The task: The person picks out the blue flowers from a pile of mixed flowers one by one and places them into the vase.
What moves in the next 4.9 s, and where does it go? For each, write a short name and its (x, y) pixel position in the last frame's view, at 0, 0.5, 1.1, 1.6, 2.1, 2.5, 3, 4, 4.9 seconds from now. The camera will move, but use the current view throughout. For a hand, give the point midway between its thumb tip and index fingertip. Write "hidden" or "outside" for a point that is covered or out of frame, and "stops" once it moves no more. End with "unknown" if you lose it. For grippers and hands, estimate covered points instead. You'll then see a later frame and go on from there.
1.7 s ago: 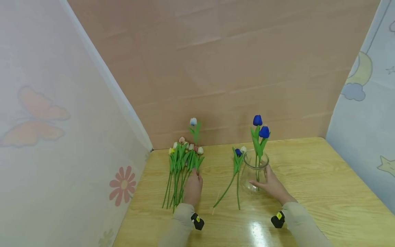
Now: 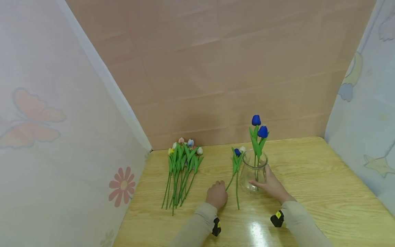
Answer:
white tulip: (238, 172) (238, 172) (237, 175) (233, 164) (192, 149) (182, 161) stops
dark blue tulip: (235, 173) (235, 173) (235, 173) (235, 173) (235, 173) (235, 173) (235, 173) (231, 172) (227, 150)
left hand: (227, 192) (234, 191) (237, 193) (230, 176) (193, 163) (184, 174) (186, 179) (223, 187) (226, 174)

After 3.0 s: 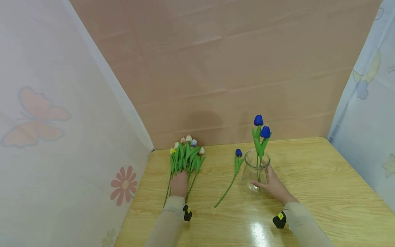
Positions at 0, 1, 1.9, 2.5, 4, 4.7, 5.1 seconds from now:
dark blue tulip: (236, 174) (233, 173) (229, 150) (228, 147) (265, 148) (271, 151) (271, 151)
left hand: (188, 179) (225, 187) (228, 174) (230, 173) (225, 182) stops
right hand: (263, 173) (263, 173) (262, 157) (231, 150) (271, 149) (275, 152) (275, 164)

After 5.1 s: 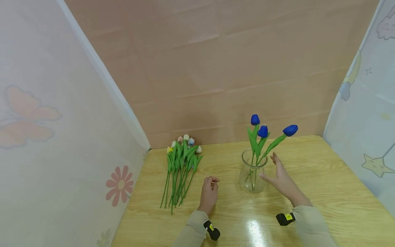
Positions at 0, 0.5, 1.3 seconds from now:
dark blue tulip: (268, 150) (268, 150) (246, 148)
dark blue tulip: (258, 154) (258, 154) (237, 151)
clear glass vase: (253, 171) (253, 171) (234, 167)
right hand: (272, 163) (262, 168) (240, 166)

